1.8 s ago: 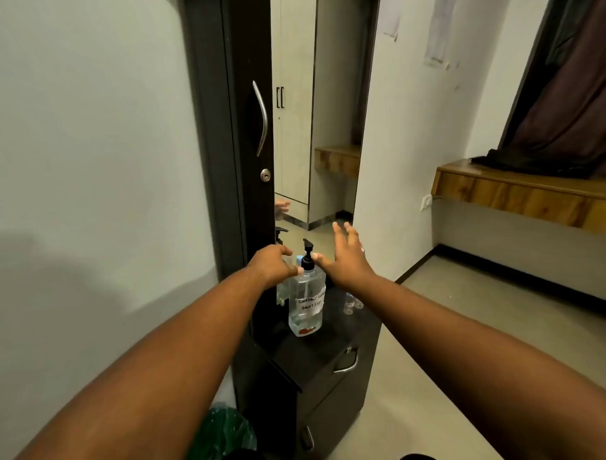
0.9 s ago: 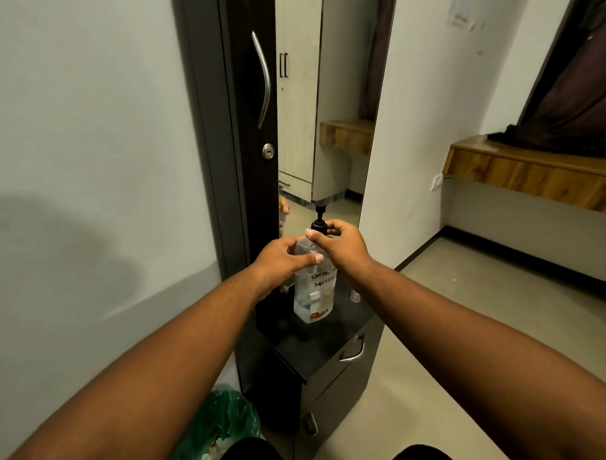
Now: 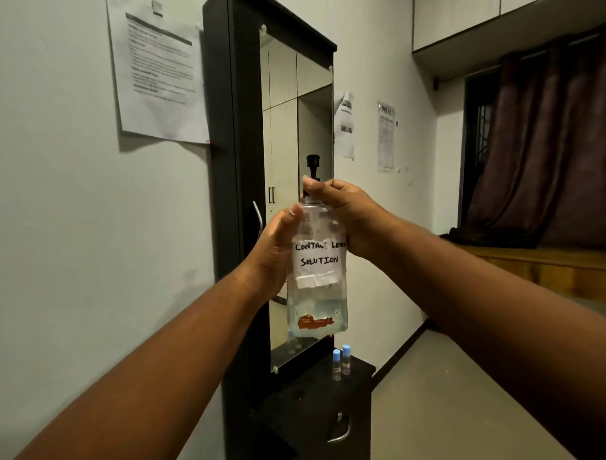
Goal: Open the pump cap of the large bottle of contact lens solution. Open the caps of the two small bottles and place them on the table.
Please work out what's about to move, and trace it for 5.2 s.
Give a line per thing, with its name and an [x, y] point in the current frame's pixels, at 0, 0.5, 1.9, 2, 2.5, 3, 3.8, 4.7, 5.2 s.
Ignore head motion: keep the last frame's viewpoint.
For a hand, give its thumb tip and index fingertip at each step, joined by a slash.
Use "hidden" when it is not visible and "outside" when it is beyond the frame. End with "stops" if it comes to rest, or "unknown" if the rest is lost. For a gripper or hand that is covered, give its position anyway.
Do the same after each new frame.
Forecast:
large clear contact lens solution bottle: [317, 269] [328, 260] [326, 264] [325, 265] [325, 265] [311, 273] [295, 307] [274, 339] [271, 344]
black pump cap with tube: [312, 175] [322, 155] [317, 152] [319, 152] [313, 154] [307, 144] [370, 109] [310, 334] [308, 363]
left hand: [313, 211]/[318, 212] [325, 195]/[328, 192] [323, 201]/[331, 202] [323, 201]/[332, 205] [320, 201]/[336, 206] [305, 210]/[317, 211] [291, 261]/[300, 264] [269, 303]/[277, 310] [266, 311]/[274, 318]
right hand: [302, 181]/[310, 196] [324, 156]/[307, 182] [322, 158]/[306, 177] [322, 163]/[311, 171] [323, 162]/[313, 167] [311, 149]/[304, 154] [400, 81]/[400, 82] [292, 355]/[287, 345] [287, 385]/[286, 379]

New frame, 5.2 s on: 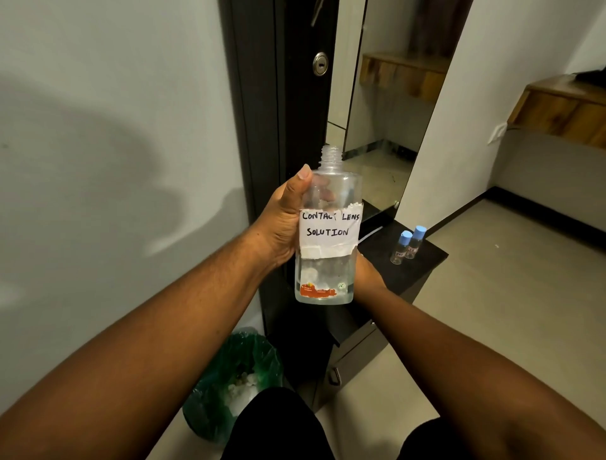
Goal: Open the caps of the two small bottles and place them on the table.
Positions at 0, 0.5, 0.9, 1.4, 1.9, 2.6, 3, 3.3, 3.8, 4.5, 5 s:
large clear contact lens solution bottle: [328, 235] [348, 238] [355, 256] stops
black pump cap with tube: [361, 240] [365, 238] [368, 235] [373, 233] stops
small clear bottle: [399, 253] [399, 253] [399, 253] [399, 253] [400, 253] [407, 213] [463, 88] [537, 41] outside outside outside
small blue cap: [405, 237] [405, 237] [405, 237] [405, 237] [406, 237] [425, 193] [516, 20] outside outside outside outside
left hand: [325, 179]/[332, 186] [349, 198]/[348, 199] [344, 244]/[341, 217] [341, 243]/[340, 221] [326, 231]/[325, 226] [302, 225]/[315, 233] [464, 103]/[419, 80] [566, 53]/[522, 27] outside outside [587, 21]/outside
right hand: [333, 265]/[331, 256] [370, 229]/[364, 212] [362, 267]/[368, 237] [360, 269]/[365, 239] [405, 244]/[407, 234] [418, 194]/[425, 193] [513, 24]/[512, 2] outside unknown

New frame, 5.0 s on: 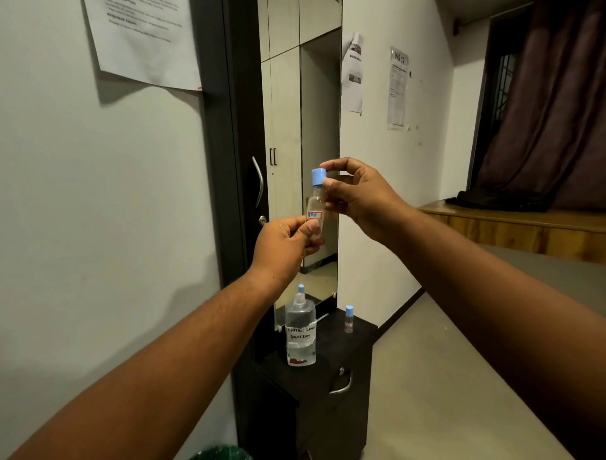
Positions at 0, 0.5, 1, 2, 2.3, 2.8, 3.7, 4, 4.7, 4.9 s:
small clear bottle: [314, 213] [282, 297] [271, 348] stops
small clear bottle: [348, 323] [348, 323] [348, 323] [348, 323] [348, 323] [342, 317] [301, 250] [295, 238] [305, 233] [293, 234]
small blue cap: [319, 176] [335, 259] [330, 339] [326, 348] stops
small blue cap: [349, 310] [349, 310] [349, 310] [349, 310] [349, 310] [344, 305] [301, 217] [298, 204] [308, 196] [294, 199]
left hand: [312, 220]/[321, 219] [281, 306]/[283, 294] [273, 356]/[273, 346] [268, 356]/[258, 348] [260, 348]/[255, 339] [254, 356]/[256, 346] [309, 258]/[305, 251] [301, 251]/[305, 243] [306, 245]/[309, 239] [297, 246]/[301, 241]
right hand: [325, 183]/[321, 170] [334, 266]/[336, 257] [328, 344]/[329, 333] [338, 316]/[349, 301] [339, 320]/[360, 304] [338, 314]/[344, 308] [293, 221]/[296, 223] [291, 200]/[298, 207] [297, 190]/[300, 178] [300, 191]/[298, 179]

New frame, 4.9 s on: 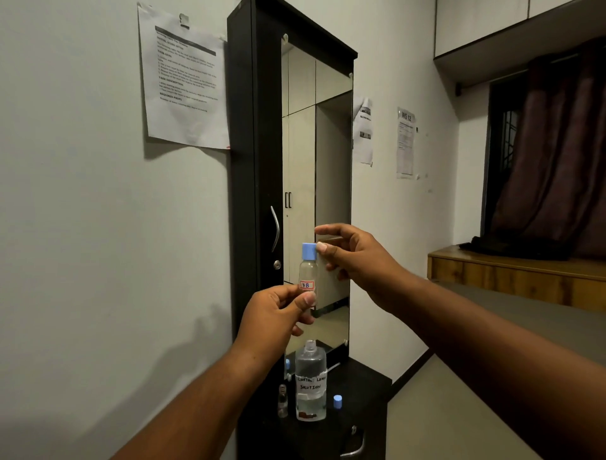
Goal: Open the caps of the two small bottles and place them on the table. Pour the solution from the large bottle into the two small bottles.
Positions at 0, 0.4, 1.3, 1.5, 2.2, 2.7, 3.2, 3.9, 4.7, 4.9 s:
large clear contact lens solution bottle: [311, 384] [311, 384] [311, 384] [311, 384] [311, 384] [311, 384] [312, 383] [324, 317] [362, 270] [367, 270]
small clear bottle: [282, 402] [282, 402] [282, 402] [282, 402] [282, 402] [282, 402] [283, 398] [288, 338] [324, 298] [327, 297]
small clear bottle: [307, 283] [307, 293] [296, 392] [296, 402] [296, 417] stops
small blue cap: [309, 251] [312, 262] [345, 337] [352, 358] [351, 389] stops
left hand: [310, 294]/[313, 289] [309, 305]/[312, 292] [303, 406]/[297, 396] [303, 416]/[297, 407] [298, 429]/[290, 414] [277, 395]/[270, 393] [287, 396]/[276, 392] [291, 340]/[285, 332] [325, 288]/[323, 270] [325, 288]/[324, 269]
right hand: [314, 243]/[313, 232] [311, 259]/[302, 247] [345, 339]/[341, 327] [350, 359]/[352, 347] [350, 392]/[351, 389] [340, 357]/[340, 355] [306, 373]/[318, 350] [314, 313]/[330, 287] [344, 291]/[343, 239] [347, 287]/[348, 236]

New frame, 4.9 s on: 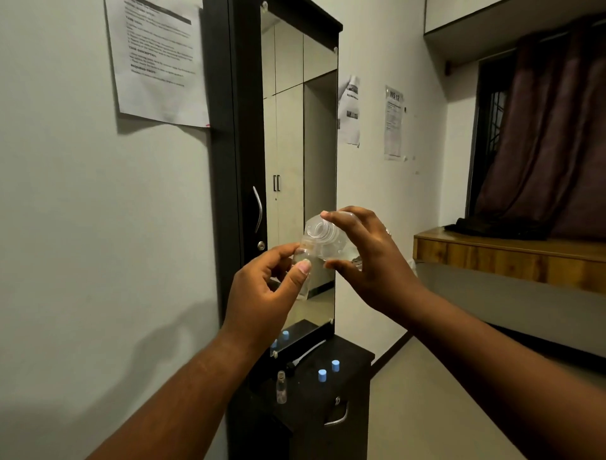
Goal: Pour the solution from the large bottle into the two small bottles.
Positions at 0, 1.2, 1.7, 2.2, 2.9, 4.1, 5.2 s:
large clear contact lens solution bottle: [345, 247] [361, 249] [360, 245] [360, 243] [362, 242] [362, 233] [358, 237]
small clear bottle: [302, 273] [302, 281] [302, 284] [300, 285] [304, 286] [305, 281] [303, 276]
left hand: [301, 264]/[301, 246] [300, 274]/[304, 260] [298, 278]/[303, 264] [295, 278]/[298, 264] [300, 279]/[302, 264] [301, 273]/[302, 257] [299, 268]/[299, 253]
right hand: [325, 264]/[325, 213] [338, 273]/[331, 228] [343, 268]/[328, 229] [342, 267]/[325, 230] [347, 264]/[329, 230] [347, 258]/[328, 225] [341, 260]/[327, 223]

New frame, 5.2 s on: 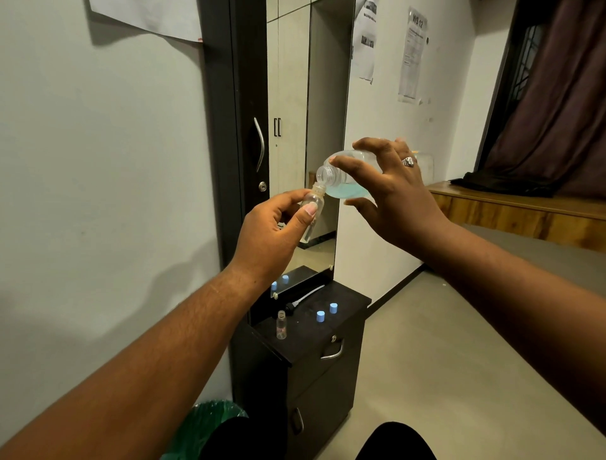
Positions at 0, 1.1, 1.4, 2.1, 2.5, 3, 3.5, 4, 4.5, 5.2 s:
large clear contact lens solution bottle: [373, 174] [320, 272] [306, 283] [303, 291] [304, 290] [305, 290] [307, 267] [326, 190] [340, 171] [346, 163]
small clear bottle: [312, 212] [265, 280] [263, 305] [268, 315] [267, 314] [267, 314] hidden hidden hidden hidden
small clear bottle: [281, 325] [281, 325] [281, 325] [281, 325] [281, 325] [282, 324] [285, 279] [294, 214] [295, 196] [295, 195]
left hand: [307, 204]/[307, 189] [264, 282]/[263, 271] [261, 309]/[260, 298] [265, 320]/[261, 311] [263, 330]/[257, 321] [289, 330]/[275, 326] [290, 288]/[282, 276] [298, 224]/[287, 206] [301, 209]/[287, 185] [301, 207]/[285, 184]
right hand: [352, 200]/[340, 156] [310, 264]/[323, 239] [298, 276]/[313, 255] [295, 285]/[311, 265] [297, 284]/[315, 259] [298, 288]/[319, 260] [301, 266]/[311, 235] [312, 214]/[313, 163] [325, 193]/[324, 135] [328, 189]/[322, 131]

